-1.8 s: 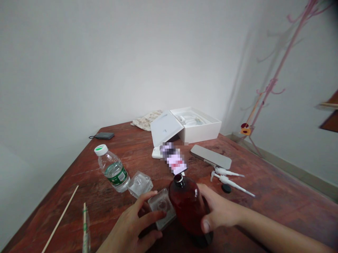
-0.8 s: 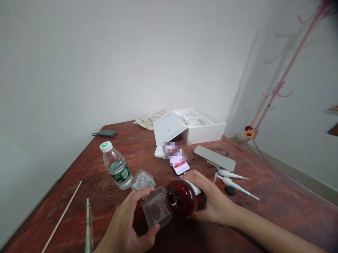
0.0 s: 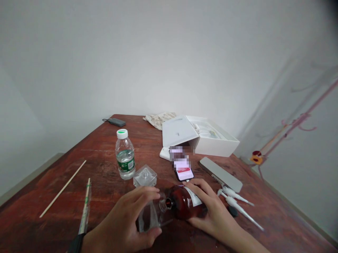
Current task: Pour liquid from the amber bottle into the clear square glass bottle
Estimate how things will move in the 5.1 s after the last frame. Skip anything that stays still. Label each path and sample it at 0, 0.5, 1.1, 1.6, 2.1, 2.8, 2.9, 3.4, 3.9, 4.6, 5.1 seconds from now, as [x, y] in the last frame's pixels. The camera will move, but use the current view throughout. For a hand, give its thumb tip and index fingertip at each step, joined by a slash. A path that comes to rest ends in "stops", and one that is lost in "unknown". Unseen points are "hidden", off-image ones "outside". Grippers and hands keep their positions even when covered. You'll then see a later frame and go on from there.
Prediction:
left hand: [150, 225]/[160, 198] [156, 234]/[160, 205] [157, 232]/[161, 206] [157, 233]/[159, 205] [158, 232]/[160, 204] [156, 234]/[160, 201] [157, 234]/[160, 199] [159, 235]/[160, 200] [159, 236]/[161, 200] [159, 238]/[160, 199] [159, 239]/[160, 200]
right hand: [191, 213]/[180, 186] [190, 212]/[182, 187] [190, 212]/[183, 187] [190, 214]/[183, 186] [189, 214]/[182, 184] [190, 214]/[183, 185] [190, 214]/[183, 185] [190, 212]/[183, 185] [194, 209]/[184, 186] [196, 208]/[186, 185] [199, 203]/[187, 185]

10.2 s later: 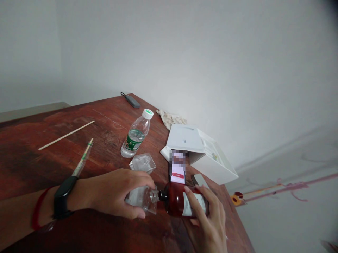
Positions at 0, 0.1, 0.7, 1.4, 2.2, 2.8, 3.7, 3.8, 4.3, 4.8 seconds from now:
amber bottle with white label: [183, 200] [182, 200] [181, 200] [176, 201] [173, 201] [181, 201] [176, 201] stops
left hand: [141, 222]/[155, 194] [141, 220]/[155, 193] [141, 218]/[155, 193] [141, 219]/[155, 191] [140, 217]/[155, 192] [140, 214]/[154, 191] [141, 216]/[151, 187] stops
right hand: [191, 206]/[184, 190] [190, 206]/[184, 189] [186, 206]/[184, 188] [179, 208]/[182, 188] [172, 211]/[178, 189] [167, 212]/[181, 187] [167, 219]/[179, 186] [167, 219]/[179, 184] [167, 221]/[179, 186] [168, 221]/[179, 186]

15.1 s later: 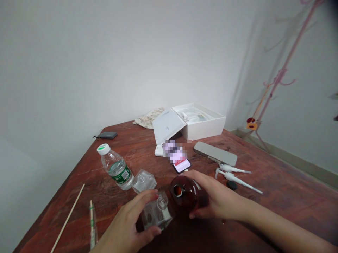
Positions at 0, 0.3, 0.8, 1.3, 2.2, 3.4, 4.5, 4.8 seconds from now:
amber bottle with white label: [187, 193] [187, 195] [191, 190] [192, 186] [188, 191] [189, 188] stops
clear square glass bottle: [157, 212] [156, 212] [152, 218] [151, 221] [153, 218] [153, 221] stops
left hand: [159, 231]/[157, 196] [159, 231]/[158, 197] [166, 246]/[160, 204] [162, 239]/[161, 204] [159, 239]/[158, 202] [164, 245]/[160, 203] [163, 243]/[160, 203] [162, 240]/[160, 203]
right hand: [191, 221]/[179, 179] [189, 215]/[178, 178] [193, 211]/[181, 176] [196, 210]/[187, 168] [195, 202]/[182, 178] [196, 188]/[184, 181] [200, 187]/[183, 182] [200, 186]/[183, 181]

